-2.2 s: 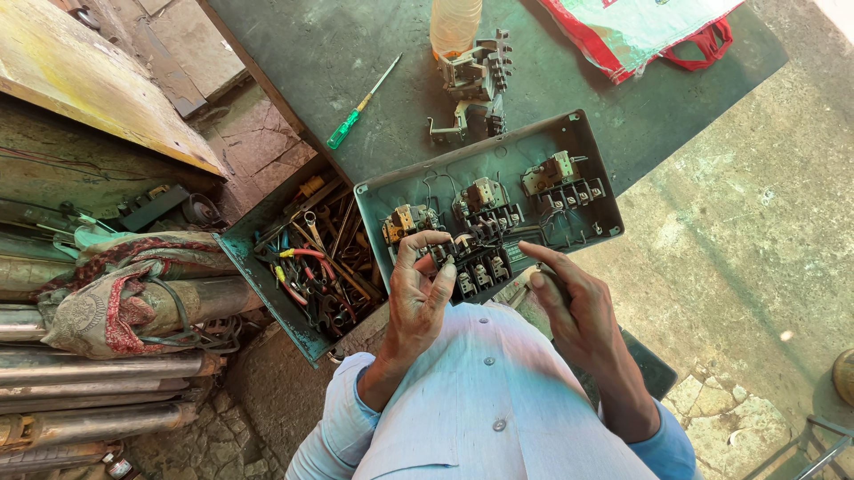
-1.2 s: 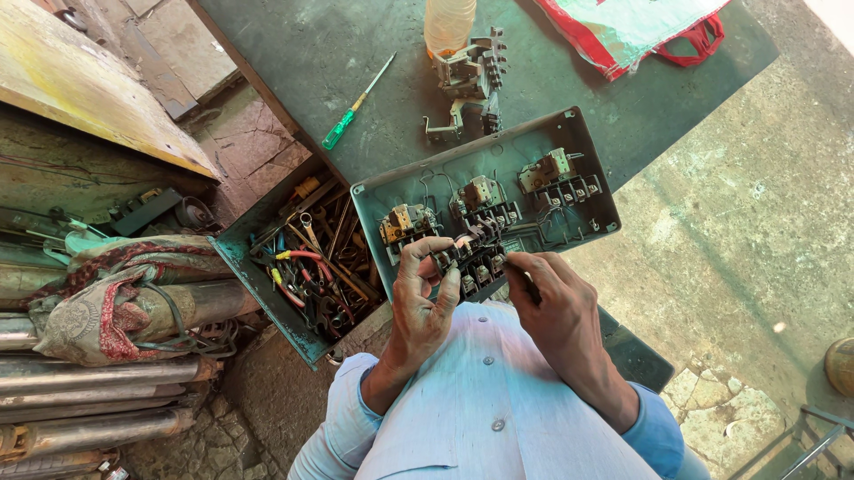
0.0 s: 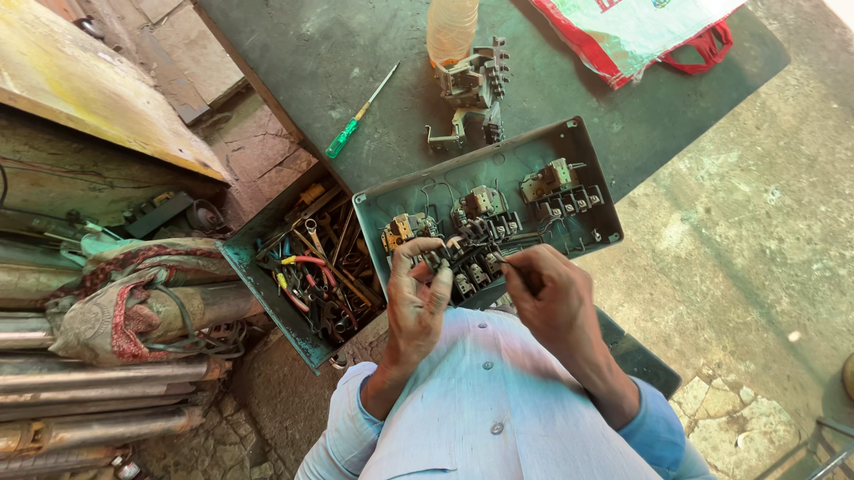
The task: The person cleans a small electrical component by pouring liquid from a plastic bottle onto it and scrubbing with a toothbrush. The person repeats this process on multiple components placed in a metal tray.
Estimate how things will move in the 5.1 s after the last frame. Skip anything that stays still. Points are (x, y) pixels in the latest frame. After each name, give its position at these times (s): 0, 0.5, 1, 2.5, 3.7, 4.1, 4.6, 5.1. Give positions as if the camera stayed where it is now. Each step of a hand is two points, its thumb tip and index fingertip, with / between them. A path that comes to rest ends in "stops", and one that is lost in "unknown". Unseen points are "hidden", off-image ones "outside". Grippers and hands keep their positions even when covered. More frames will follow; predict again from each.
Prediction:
plastic bottle of orange liquid with blue cap: (452, 28) (452, 28) (452, 28) (452, 28) (452, 28) (452, 28) (452, 28) (438, 1)
black electrical contact block with metal terminals: (470, 263) (476, 264) (475, 267) (453, 256) (473, 256) (452, 264) (446, 265) (435, 260)
small flat dark strip: (502, 261) (590, 193) (604, 104) (563, 108) stops
left hand: (448, 270)/(438, 247) (449, 269)/(441, 245) (450, 274)/(438, 252) (427, 269)/(420, 236) (447, 269)/(436, 237) (428, 272)/(420, 240) (421, 267)/(413, 240) (411, 262)/(403, 236)
right hand: (509, 267)/(513, 266) (598, 200)/(601, 198) (612, 104)/(613, 106) (548, 150)/(552, 132) (582, 109)/(590, 108) (528, 109)/(536, 106) (464, 53)/outside (430, 21)/outside

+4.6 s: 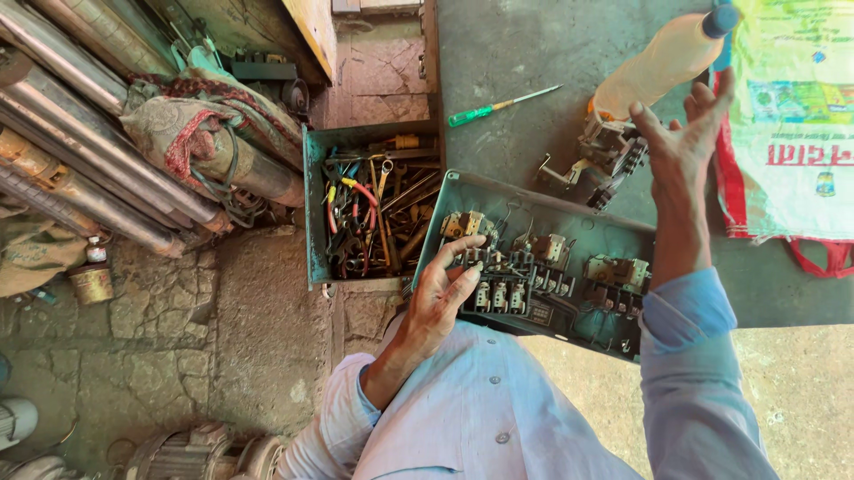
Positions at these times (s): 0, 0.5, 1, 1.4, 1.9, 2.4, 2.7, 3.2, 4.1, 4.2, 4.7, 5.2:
plastic bottle of orange liquid with blue cap: (660, 67) (660, 60) (672, 202) (686, 270) (680, 275) (671, 273) (667, 271) (663, 265) (677, 280) stops
left hand: (476, 271)/(483, 243) (470, 261)/(476, 233) (472, 258)/(480, 229) (483, 272)/(494, 242) (486, 274)/(501, 247) (481, 270)/(498, 247) (484, 276)/(500, 246) (486, 279)/(501, 246) (488, 282)/(503, 249) (489, 282)/(502, 248) (487, 281)/(502, 249) (490, 288)/(501, 257)
right hand: (632, 114)/(732, 70) (625, 66)/(701, 21) (638, 211)/(645, 173) (643, 293)/(636, 243) (653, 291)/(630, 245) (645, 284)/(624, 243) (639, 285)/(615, 240) (628, 275)/(610, 236) (650, 292)/(626, 246) (650, 294)/(625, 247) (642, 291)/(628, 250) (646, 294)/(622, 247)

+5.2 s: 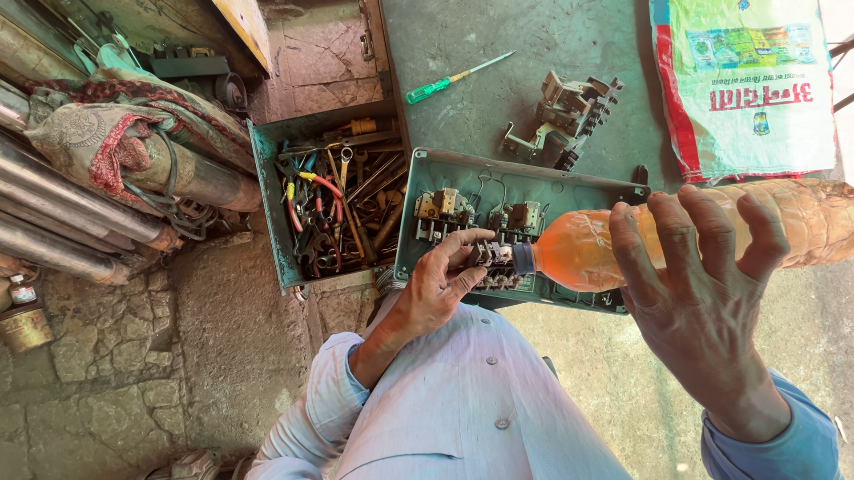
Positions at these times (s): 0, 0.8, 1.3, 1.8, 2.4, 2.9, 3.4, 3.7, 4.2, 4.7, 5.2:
plastic bottle of orange liquid with blue cap: (687, 237) (685, 234) (689, 237) (701, 243) (711, 247) (704, 244) (695, 241) (689, 237) (681, 237) (679, 237) (684, 244)
right hand: (644, 252)/(622, 209) (633, 245)/(616, 211) (646, 249)/(626, 209) (660, 245)/(644, 214) (670, 249)/(657, 216) (664, 249)/(645, 214) (649, 251)/(634, 213) (642, 254)/(623, 210) (627, 252)/(612, 213) (628, 252)/(610, 213) (636, 257)/(617, 218)

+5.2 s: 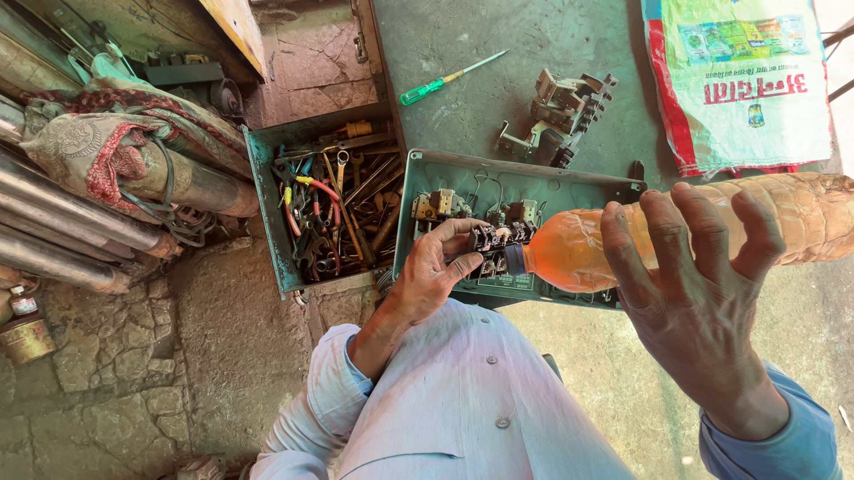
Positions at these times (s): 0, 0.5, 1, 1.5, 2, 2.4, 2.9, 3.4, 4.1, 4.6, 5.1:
plastic bottle of orange liquid with blue cap: (683, 235) (686, 239) (693, 239) (700, 242) (709, 244) (713, 244) (714, 244) (702, 240) (687, 231) (687, 220) (684, 217)
left hand: (482, 259)/(488, 230) (482, 253)/(486, 225) (480, 253)/(483, 223) (477, 253)/(482, 223) (476, 253)/(478, 222) (474, 251)/(478, 222) (467, 243)/(471, 220) (467, 241)/(473, 220) (471, 242)/(476, 221) (480, 253)/(482, 229) (486, 262)/(489, 234)
right hand: (635, 249)/(616, 211) (636, 249)/(617, 213) (644, 248)/(628, 213) (658, 248)/(639, 213) (658, 250)/(648, 216) (664, 251)/(654, 217) (671, 249)/(655, 215) (660, 247)/(642, 211) (635, 241)/(620, 205) (640, 234)/(622, 195) (635, 228)/(618, 194)

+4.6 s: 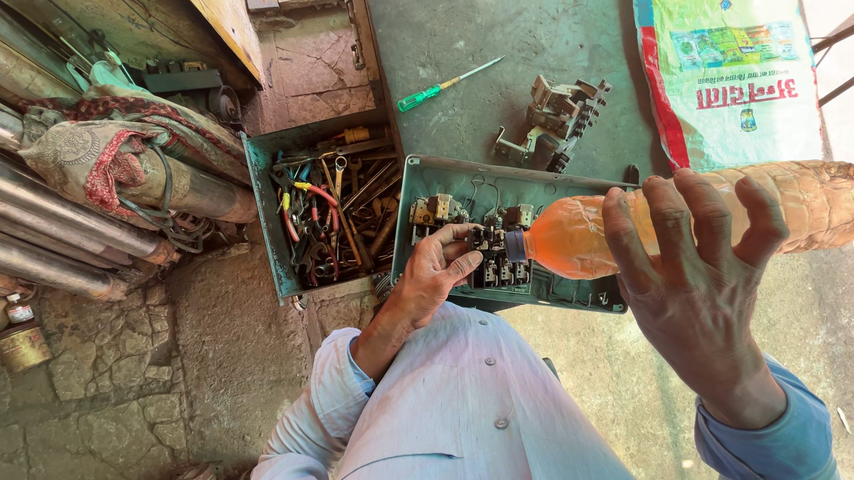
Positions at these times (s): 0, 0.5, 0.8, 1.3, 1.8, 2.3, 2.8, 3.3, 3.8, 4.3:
plastic bottle of orange liquid with blue cap: (683, 223) (680, 220) (682, 223) (694, 228) (706, 231) (715, 237) (716, 242) (699, 238) (687, 238) (702, 239)
right hand: (637, 237)/(619, 199) (631, 231)/(615, 198) (633, 233)/(618, 198) (647, 232)/(631, 201) (666, 237)/(648, 202) (676, 244)/(666, 207) (670, 255)/(664, 213) (650, 249)/(636, 209) (634, 252)/(619, 209) (652, 252)/(638, 210)

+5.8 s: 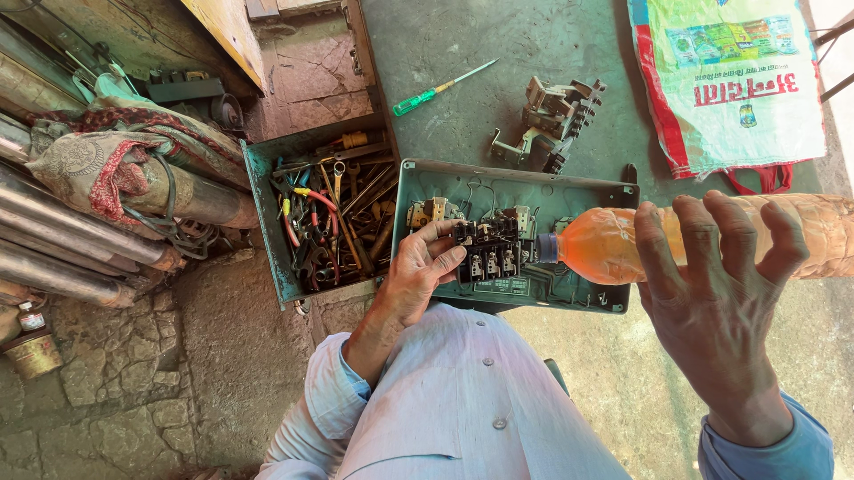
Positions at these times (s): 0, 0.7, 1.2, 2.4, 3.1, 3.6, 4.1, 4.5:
plastic bottle of orange liquid with blue cap: (705, 241) (707, 243) (706, 240) (682, 247) (686, 238) (690, 236) (692, 233) (672, 221)
left hand: (460, 249)/(462, 226) (462, 251)/(464, 226) (463, 252)/(463, 227) (471, 242)/(475, 217) (483, 272)/(489, 245) (475, 284)/(497, 274) stops
right hand: (660, 260)/(647, 211) (662, 259)/(649, 212) (664, 261)/(649, 208) (627, 261)/(614, 218) (636, 245)/(621, 211) (647, 244)/(629, 211) (650, 240)/(632, 206) (624, 234)/(605, 198)

